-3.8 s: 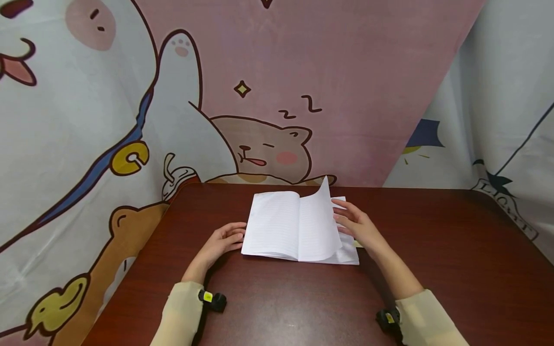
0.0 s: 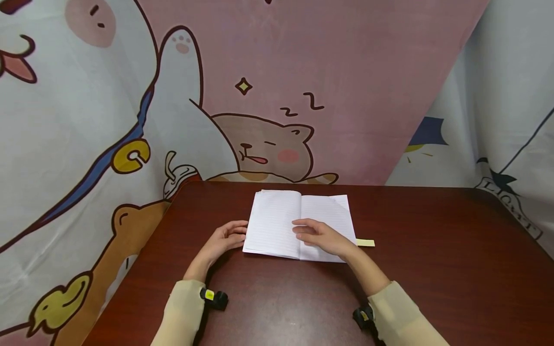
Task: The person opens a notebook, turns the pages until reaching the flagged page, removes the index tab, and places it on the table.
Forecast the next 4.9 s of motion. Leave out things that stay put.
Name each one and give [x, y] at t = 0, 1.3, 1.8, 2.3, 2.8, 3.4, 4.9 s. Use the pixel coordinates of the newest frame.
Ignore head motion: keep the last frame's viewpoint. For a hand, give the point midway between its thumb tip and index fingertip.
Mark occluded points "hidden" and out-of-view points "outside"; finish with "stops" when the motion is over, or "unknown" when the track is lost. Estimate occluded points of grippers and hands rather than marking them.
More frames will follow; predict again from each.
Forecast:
right hand: [301, 230] [325, 217] [336, 215] [345, 215] [349, 215] [352, 215] [354, 207]

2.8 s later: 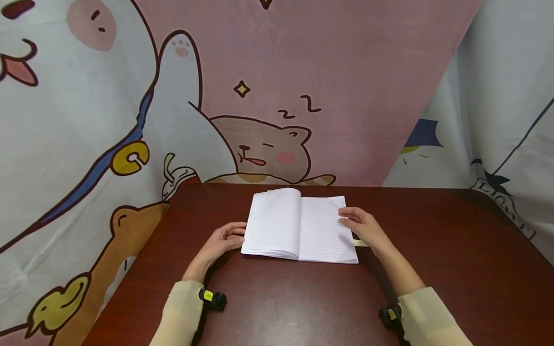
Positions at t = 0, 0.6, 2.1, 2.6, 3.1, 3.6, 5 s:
right hand: [346, 216] [349, 216] [351, 207] [344, 203] [333, 203] [325, 202] [299, 228]

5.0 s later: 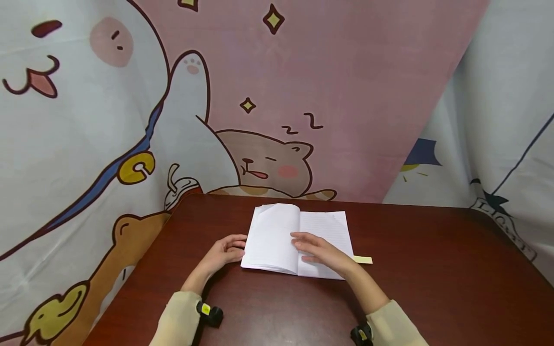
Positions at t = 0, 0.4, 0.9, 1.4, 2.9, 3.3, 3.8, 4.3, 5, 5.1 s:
right hand: [300, 240] [299, 243] [305, 241] [321, 233] [350, 234] [351, 233] [354, 230] [350, 230] [343, 223] [342, 222]

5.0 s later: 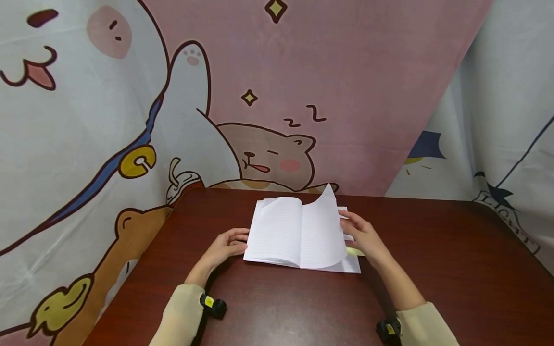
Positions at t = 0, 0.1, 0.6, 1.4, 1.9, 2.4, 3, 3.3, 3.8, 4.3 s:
left hand: [254, 239] [254, 239] [254, 239] [254, 239] [254, 239] [254, 239] [252, 237] [249, 233] [274, 226] [304, 228]
right hand: [346, 217] [344, 216] [334, 216] [317, 222] [312, 227] [311, 230] [320, 227] [330, 225] [351, 222] [358, 226]

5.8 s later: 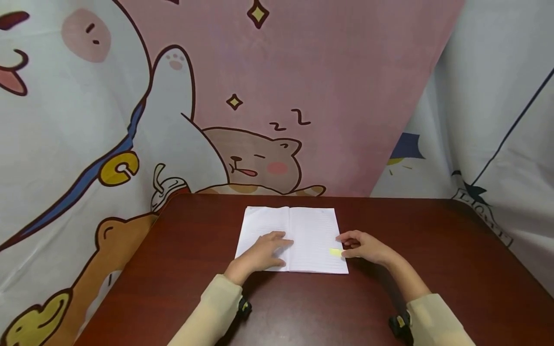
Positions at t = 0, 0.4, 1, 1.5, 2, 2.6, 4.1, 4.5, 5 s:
yellow index tab: [342, 253] [342, 253] [346, 252] [341, 249] [340, 248] [342, 248] [351, 244] [358, 243] [359, 245]
right hand: [345, 249] [345, 251] [346, 252] [346, 253] [346, 253] [346, 252] [355, 248] [363, 247] [366, 247]

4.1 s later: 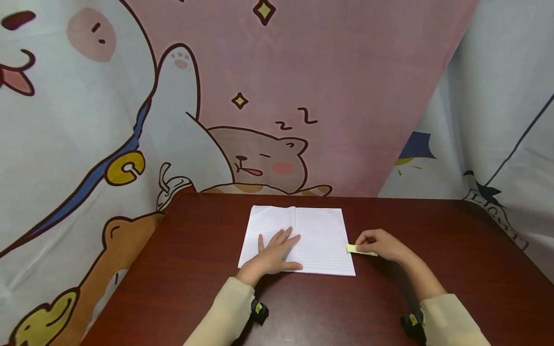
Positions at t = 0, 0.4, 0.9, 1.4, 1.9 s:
yellow index tab: [361, 250] [367, 248] [368, 250] [369, 249] [374, 252]
right hand: [362, 250] [371, 248] [374, 249] [375, 249] [383, 249]

